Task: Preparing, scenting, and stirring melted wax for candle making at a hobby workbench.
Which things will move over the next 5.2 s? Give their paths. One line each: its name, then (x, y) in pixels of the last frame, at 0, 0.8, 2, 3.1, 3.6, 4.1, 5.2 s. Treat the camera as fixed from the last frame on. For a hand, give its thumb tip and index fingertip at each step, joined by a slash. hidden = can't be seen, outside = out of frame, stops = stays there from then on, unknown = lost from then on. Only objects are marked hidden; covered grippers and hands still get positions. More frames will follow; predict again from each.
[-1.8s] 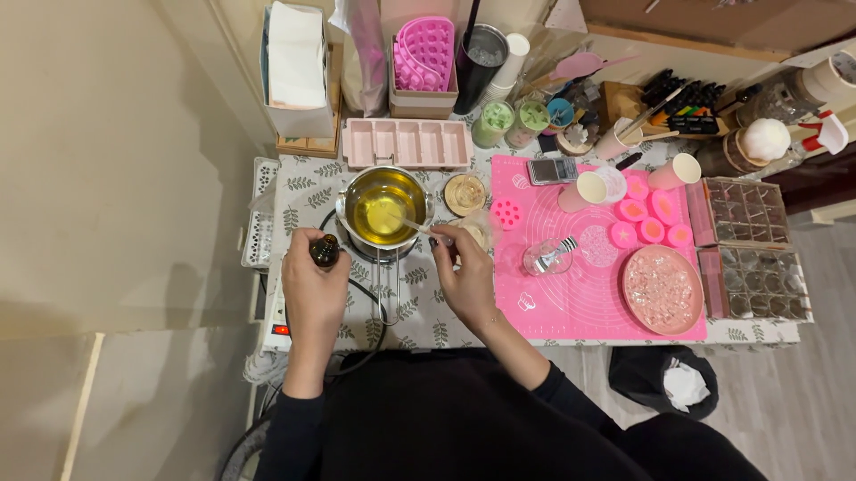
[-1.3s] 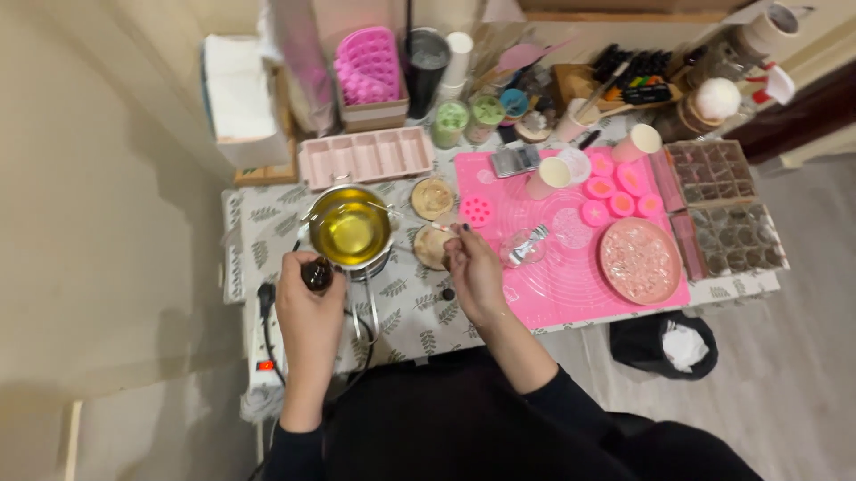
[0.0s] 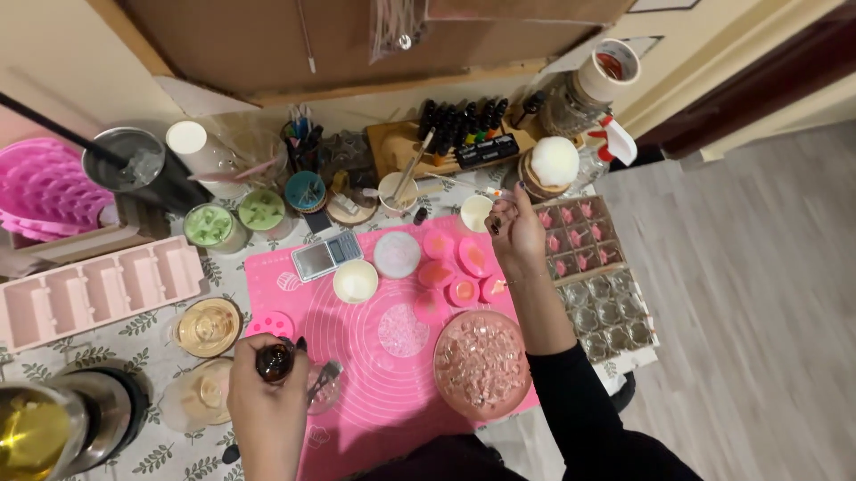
small amber glass bottle: (274, 362) (334, 295) (45, 462) outside outside outside (495, 208)
clear plastic pipette: (492, 195) (414, 182) (398, 195) stops
small black bottle cap: (231, 454) (231, 454) (231, 454) outside outside outside (509, 193)
left hand: (299, 354)/(280, 349) (356, 292)/(339, 284) (91, 421)/(49, 439) outside outside outside (478, 295)/(442, 222)
right hand: (521, 188)/(509, 199) (422, 179)/(430, 167) (272, 468)/(254, 457) outside outside outside (513, 209)/(512, 191)

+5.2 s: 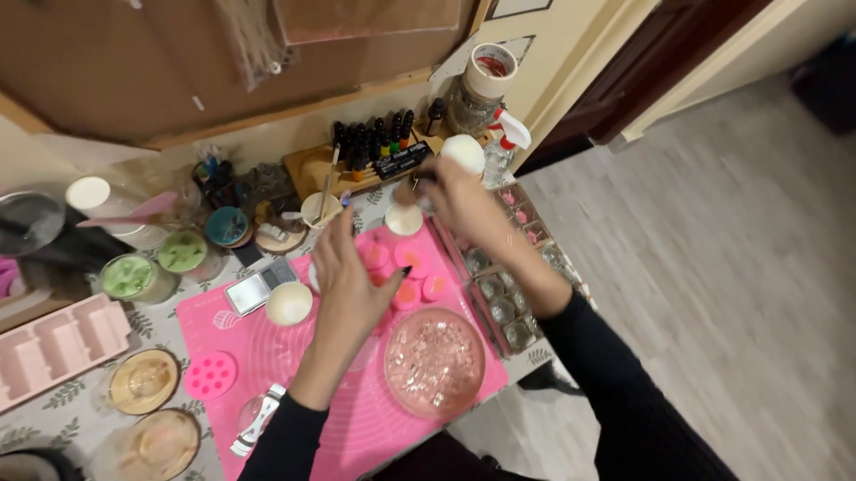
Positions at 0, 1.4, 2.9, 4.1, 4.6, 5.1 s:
small amber glass bottle: (409, 190) (439, 118) (442, 116) (436, 113) (436, 121) (421, 107)
small black bottle cap: (424, 175) (434, 100) (437, 101) (434, 97) (435, 105) (418, 93)
left hand: (402, 273)/(347, 207) (291, 314)/(220, 288) (232, 374)/(148, 361) (231, 382)/(143, 372) (252, 380)/(171, 369) (202, 389)/(201, 387)
right hand: (425, 187)/(422, 171) (440, 110)/(445, 105) (446, 106)/(456, 100) (435, 95)/(449, 92) (435, 98)/(445, 91) (440, 101)/(443, 97)

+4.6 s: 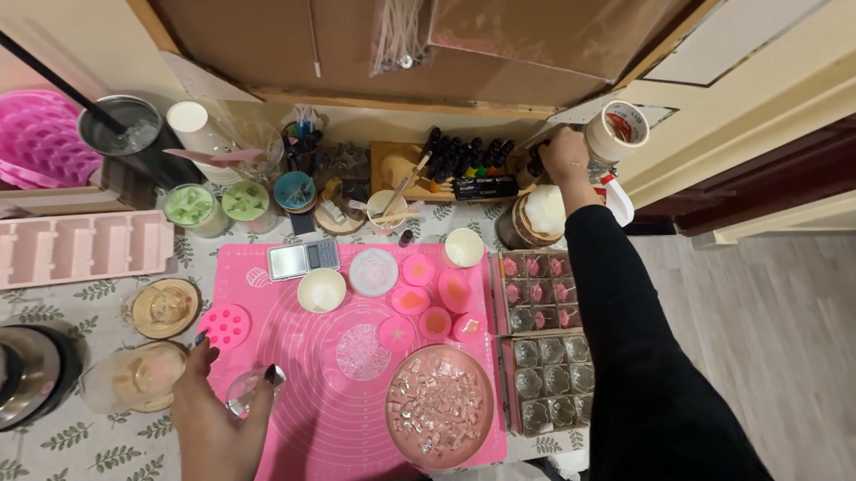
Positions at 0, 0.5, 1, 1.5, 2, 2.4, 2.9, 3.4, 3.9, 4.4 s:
thin metal stirring spoon: (405, 184) (405, 184) (405, 184) (405, 184) (433, 180) (420, 173) (155, 338) outside outside outside
left hand: (268, 381)/(199, 342) (220, 377)/(219, 370) outside/(2, 420) (14, 422)/(6, 385) (27, 395)/outside outside outside outside outside outside
right hand: (541, 145)/(554, 141) (555, 162)/(560, 159) (241, 341)/(232, 357) (362, 215)/(373, 215) (457, 142)/(467, 154) (436, 150)/(447, 151) (163, 348)/(162, 336) outside outside outside

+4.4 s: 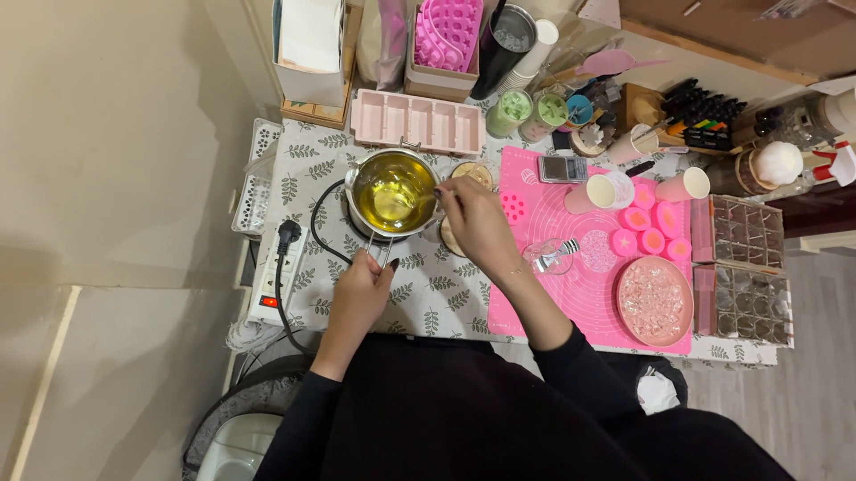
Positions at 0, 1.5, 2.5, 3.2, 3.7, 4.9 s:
right hand: (442, 192)/(440, 190) (426, 184)/(424, 184) (426, 188)/(422, 185) (436, 193)/(434, 197) (432, 188)/(434, 194) (449, 183)/(442, 191)

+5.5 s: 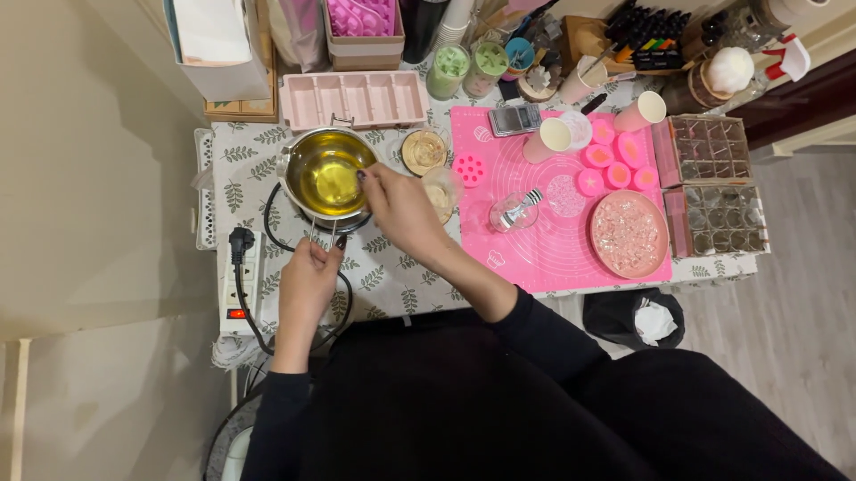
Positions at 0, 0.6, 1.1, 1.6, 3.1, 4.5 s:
thin metal stirring spoon: (350, 175) (346, 184) (346, 179) (346, 170) (339, 173) (332, 167)
right hand: (364, 177)/(360, 184) (363, 174)/(361, 183) (361, 175)/(362, 183) (359, 166)/(362, 174) (345, 166)/(355, 168) (345, 160)/(353, 159)

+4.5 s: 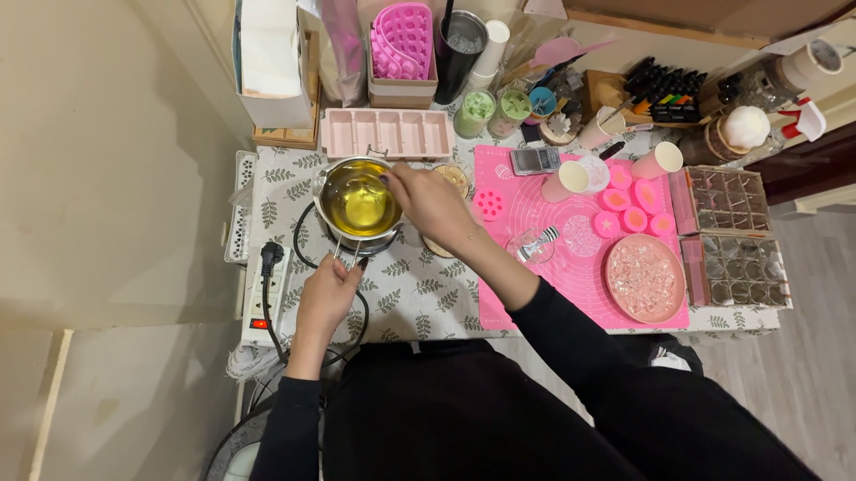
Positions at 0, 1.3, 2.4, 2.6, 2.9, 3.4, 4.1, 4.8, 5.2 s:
thin metal stirring spoon: (374, 186) (374, 213) (368, 198) (379, 185) (366, 199) (375, 195) (391, 211) (364, 198) (373, 206)
right hand: (388, 180)/(393, 181) (386, 202)/(384, 205) (376, 196)/(376, 197) (393, 184)/(397, 187) (378, 195)/(374, 189) (390, 192)/(386, 189) (405, 183)/(403, 195) (374, 192)/(373, 195) (384, 197)/(384, 199)

